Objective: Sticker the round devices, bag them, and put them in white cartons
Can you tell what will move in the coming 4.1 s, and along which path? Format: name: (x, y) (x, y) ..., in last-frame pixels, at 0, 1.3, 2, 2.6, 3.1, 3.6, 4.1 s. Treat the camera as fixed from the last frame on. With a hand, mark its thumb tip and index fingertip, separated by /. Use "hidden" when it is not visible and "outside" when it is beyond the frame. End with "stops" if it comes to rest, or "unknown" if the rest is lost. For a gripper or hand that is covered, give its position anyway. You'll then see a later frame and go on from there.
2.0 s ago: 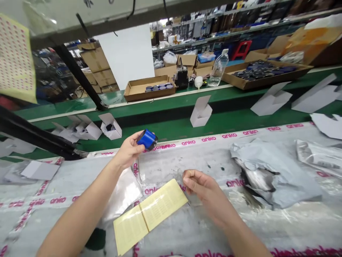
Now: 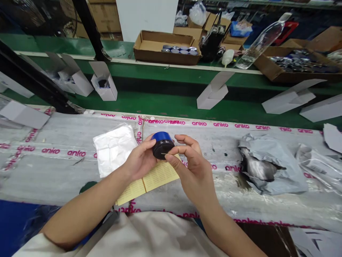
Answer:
right hand: (168, 153)/(169, 156) (170, 153)/(171, 155) (172, 155)/(173, 157) (171, 156)/(171, 157) (168, 158)/(169, 159) (177, 153)/(185, 146) (171, 157)/(176, 136)

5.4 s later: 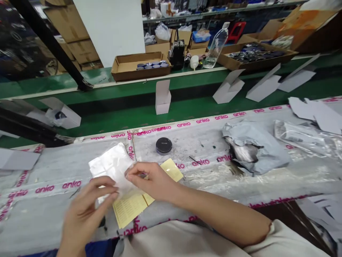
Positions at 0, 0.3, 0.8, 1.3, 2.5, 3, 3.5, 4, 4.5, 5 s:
round blue and black device: (164, 146) (164, 146) (164, 146) (164, 146) (164, 146) (164, 146) (164, 146) (159, 184) (159, 169) (153, 162)
small clear plastic bag: (122, 180) (141, 190) (147, 182) (149, 184) (151, 184) (147, 177) (128, 176) (138, 162) (150, 167) (149, 161)
left hand: (116, 191)/(118, 187) (134, 188)/(134, 185) (139, 176)/(138, 181) (145, 178)/(145, 180) (151, 175)/(157, 183) (144, 176)/(141, 181) (120, 165)/(115, 167) (137, 156)/(134, 153) (143, 170)/(144, 169) (147, 167)/(148, 166)
right hand: (128, 181)/(128, 187) (148, 183)/(157, 184) (165, 168)/(163, 166) (148, 175)/(147, 160) (148, 184)/(159, 183) (137, 186)/(147, 191) (161, 160)/(161, 148) (163, 202)/(157, 148) (157, 188)/(158, 160) (154, 170)/(153, 154)

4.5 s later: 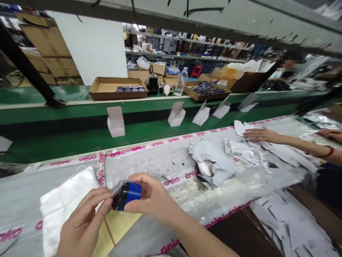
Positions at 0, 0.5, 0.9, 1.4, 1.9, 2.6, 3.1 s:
round blue and black device: (127, 196) (123, 188) (121, 183) (118, 180) (125, 163) (101, 131) hidden
small clear plastic bag: (119, 194) (118, 187) (119, 186) (116, 179) (123, 163) (101, 131) hidden
small white carton: (116, 123) (116, 123) (116, 123) (116, 123) (105, 128) (96, 128) (93, 134)
left hand: (109, 199)/(112, 198) (115, 195)/(117, 193) (105, 177)/(108, 177) (101, 155)/(105, 148) (111, 139)/(106, 124) (109, 141)/(104, 127) (101, 131)/(101, 127)
right hand: (121, 220)/(128, 185) (121, 198)/(124, 178) (132, 177)/(128, 175) (119, 192)/(113, 170) (126, 169)/(117, 159) (102, 139)/(100, 129) (100, 145)/(99, 136)

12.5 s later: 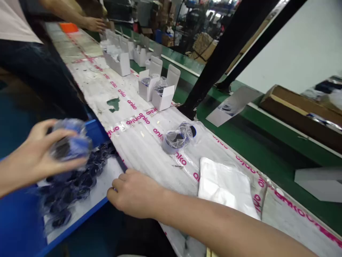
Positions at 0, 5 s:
left hand: (79, 160)/(78, 138) (217, 168)/(226, 142)

